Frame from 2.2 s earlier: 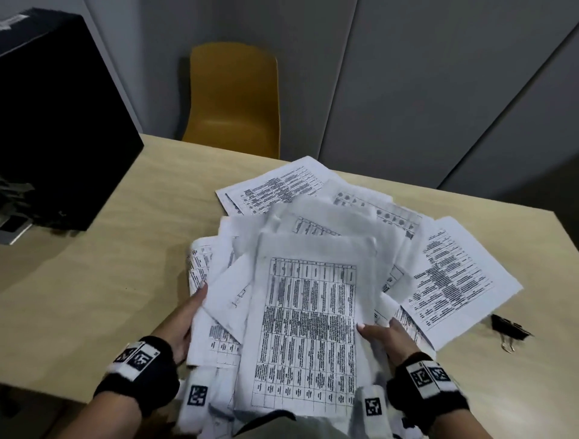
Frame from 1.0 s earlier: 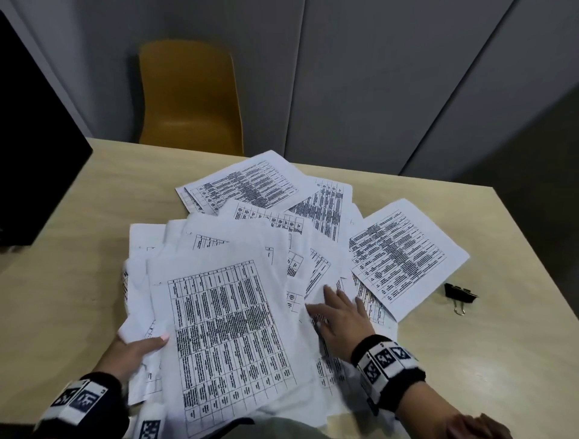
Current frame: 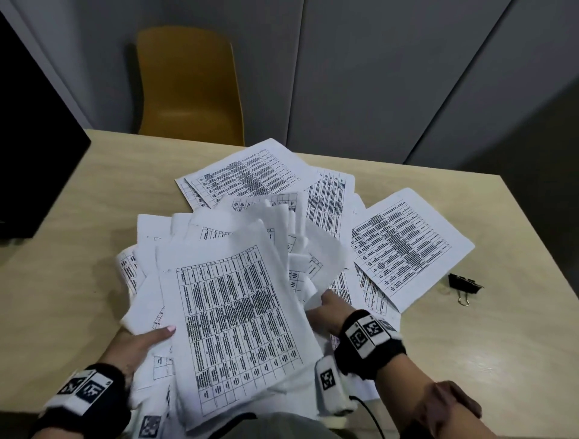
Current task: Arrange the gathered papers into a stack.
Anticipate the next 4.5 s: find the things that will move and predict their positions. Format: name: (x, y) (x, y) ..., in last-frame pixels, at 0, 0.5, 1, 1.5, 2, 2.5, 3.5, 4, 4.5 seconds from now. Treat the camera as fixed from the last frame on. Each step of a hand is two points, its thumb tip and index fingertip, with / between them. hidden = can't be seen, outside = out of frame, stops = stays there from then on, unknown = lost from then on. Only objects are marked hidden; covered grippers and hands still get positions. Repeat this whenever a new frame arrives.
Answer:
large stack of printed papers: (228, 312) (207, 299) (193, 285) (201, 290) (208, 295) (208, 298) (212, 303) (215, 302) (179, 298)
small bunch of printed sheets: (404, 246) (404, 246) (390, 258) (360, 262) (341, 271) (338, 262) (355, 260) (430, 160) (288, 216)
left hand: (174, 329)/(169, 313) (161, 325)/(163, 324) (153, 321)/(160, 326) (147, 322)/(157, 321) (158, 322)/(167, 320) (158, 325)/(160, 315) (163, 319)/(163, 318) (164, 321)/(167, 314) (168, 325)/(164, 323)
right hand: (289, 319)/(303, 307) (342, 265)/(343, 261) (320, 303)/(320, 280) (331, 303)/(339, 283) (346, 280)/(382, 264) (340, 292)/(355, 295) (361, 292)/(371, 293) (428, 225)/(427, 239) (310, 253)/(315, 260)

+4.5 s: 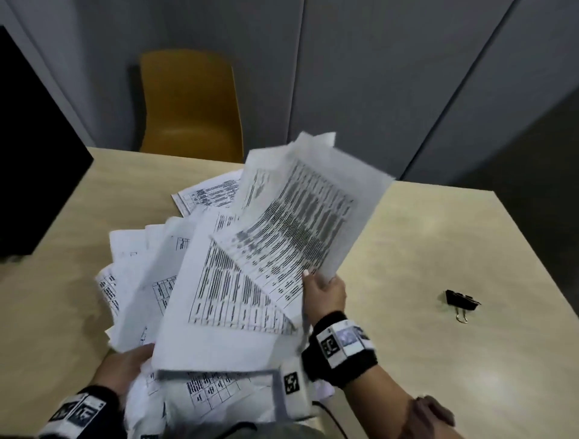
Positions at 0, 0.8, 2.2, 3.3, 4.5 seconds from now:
large stack of printed papers: (176, 317) (209, 309) (156, 266) (175, 270) (168, 274)
small bunch of printed sheets: (273, 188) (273, 188) (281, 224) (298, 275) (275, 246)
left hand: (165, 344)/(161, 343) (164, 342)/(163, 339) (126, 321)/(137, 320) (136, 319)/(145, 315) (130, 318)/(131, 308)
right hand: (308, 271)/(313, 278) (279, 283)/(282, 281) (301, 281)/(299, 262) (325, 286)/(344, 255) (285, 254)/(329, 218)

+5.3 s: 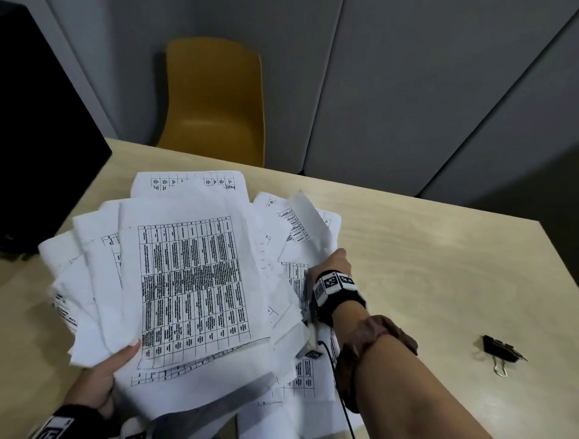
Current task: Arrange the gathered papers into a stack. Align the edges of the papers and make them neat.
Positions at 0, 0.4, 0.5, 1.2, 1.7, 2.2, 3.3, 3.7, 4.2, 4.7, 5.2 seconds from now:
large stack of printed papers: (185, 290) (185, 293) (186, 292) (196, 300) (216, 314) (224, 323) (282, 352) (298, 346) (292, 345) (308, 310) (315, 291)
small bunch of printed sheets: (303, 272) (303, 272) (302, 272) (333, 323) (341, 317) (412, 269) hidden hidden hidden hidden hidden
left hand: (140, 341)/(145, 325) (142, 342)/(148, 325) (142, 340)/(147, 323) (147, 344)/(156, 333) (161, 352)/(167, 342) (164, 354)/(169, 341) (212, 354)/(214, 342) (228, 347)/(226, 334) (253, 343)/(245, 332) (255, 339)/(248, 310) (246, 299)/(246, 269)
right hand: (317, 271)/(330, 259) (320, 265)/(332, 257) (314, 265)/(330, 260) (348, 335)/(367, 323) (344, 341)/(349, 331) (453, 299)/(448, 300) (351, 335)/(357, 330) (380, 330)/(374, 333) (353, 343)/(375, 323) (367, 339)/(387, 319) (374, 324)/(382, 332)

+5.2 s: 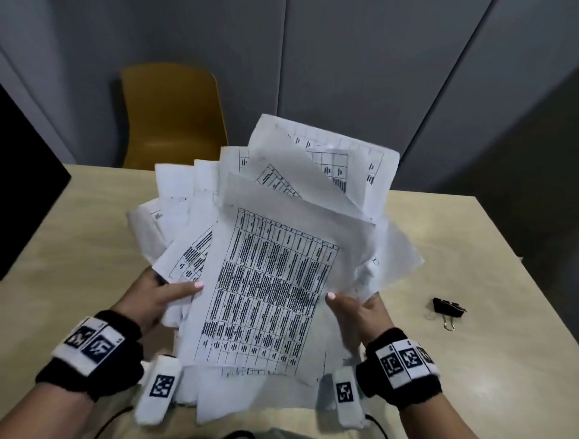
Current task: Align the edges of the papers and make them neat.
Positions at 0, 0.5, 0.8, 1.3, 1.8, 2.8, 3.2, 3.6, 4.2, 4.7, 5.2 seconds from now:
large stack of printed papers: (270, 272) (279, 220) (280, 213) (283, 204) (280, 225) (277, 225) (276, 228) (273, 227) (273, 227) (272, 217) (270, 229)
left hand: (204, 285)/(203, 259) (217, 276)/(213, 240) (207, 265)/(198, 244) (204, 273)/(191, 241) (197, 263)/(187, 238) (205, 270)/(202, 248) (188, 288)/(193, 243) (191, 288)/(189, 239) (200, 275)/(193, 248) (208, 260)/(196, 245) (198, 275)/(194, 248)
right hand: (327, 295)/(336, 302) (335, 277)/(341, 255) (339, 274)/(352, 258) (345, 276)/(357, 255) (339, 270)/(349, 266) (329, 269)/(346, 252) (345, 285)/(348, 250) (349, 264)/(351, 233) (349, 259)/(351, 231) (329, 263)/(339, 238) (334, 261)/(342, 230)

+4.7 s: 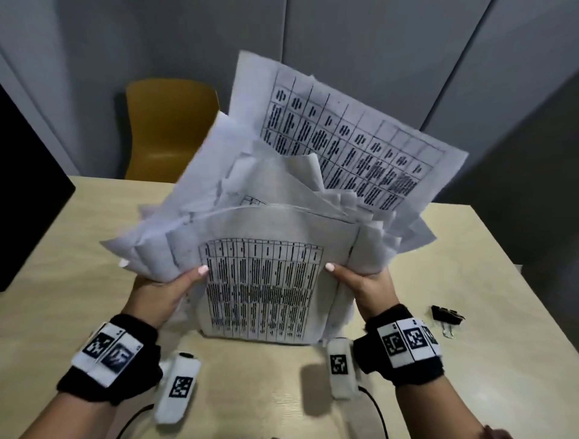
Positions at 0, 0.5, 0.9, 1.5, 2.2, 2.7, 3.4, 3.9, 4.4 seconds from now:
large stack of printed papers: (271, 226) (270, 237) (266, 246) (258, 250) (256, 252) (256, 256) (265, 230) (264, 253) (265, 254)
left hand: (210, 268)/(199, 253) (201, 282)/(197, 256) (201, 284)/(198, 254) (192, 267)/(192, 253) (189, 269)/(198, 264) (191, 288)/(196, 266) (200, 264)/(199, 242) (197, 269)/(196, 245) (201, 282)/(195, 247)
right hand: (327, 271)/(337, 246) (333, 268)/(340, 238) (330, 280)/(338, 248) (358, 273)/(372, 261) (337, 296)/(341, 288) (314, 301)/(342, 236) (334, 273)/(329, 261) (342, 277)/(363, 264) (360, 261)/(365, 268)

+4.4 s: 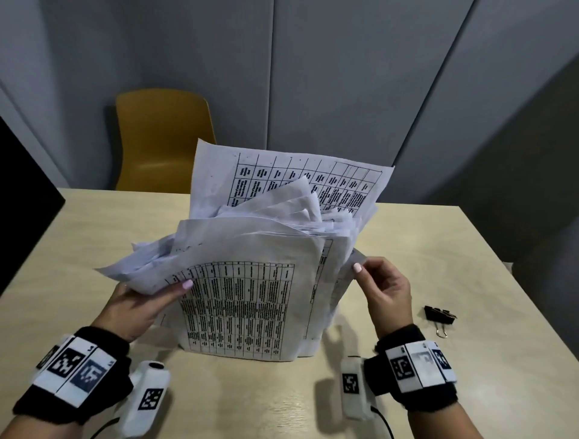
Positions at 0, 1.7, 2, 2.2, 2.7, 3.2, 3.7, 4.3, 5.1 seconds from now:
large stack of printed papers: (258, 261) (243, 265) (240, 265) (244, 265) (240, 274) (243, 272) (235, 291) (240, 262) (258, 248)
left hand: (195, 291)/(188, 257) (192, 280)/(188, 259) (182, 292)/(177, 267) (190, 286)/(195, 253) (185, 292)/(196, 258) (193, 287)/(200, 252) (194, 281)/(198, 271) (170, 258)/(172, 236) (202, 270)/(192, 249)
right hand: (351, 265)/(356, 272) (337, 271)/(340, 254) (344, 267)/(351, 270) (370, 234)/(373, 232) (425, 175)/(417, 139) (366, 158)/(321, 164) (248, 219)/(226, 222) (346, 280)/(328, 236) (317, 276)/(326, 253)

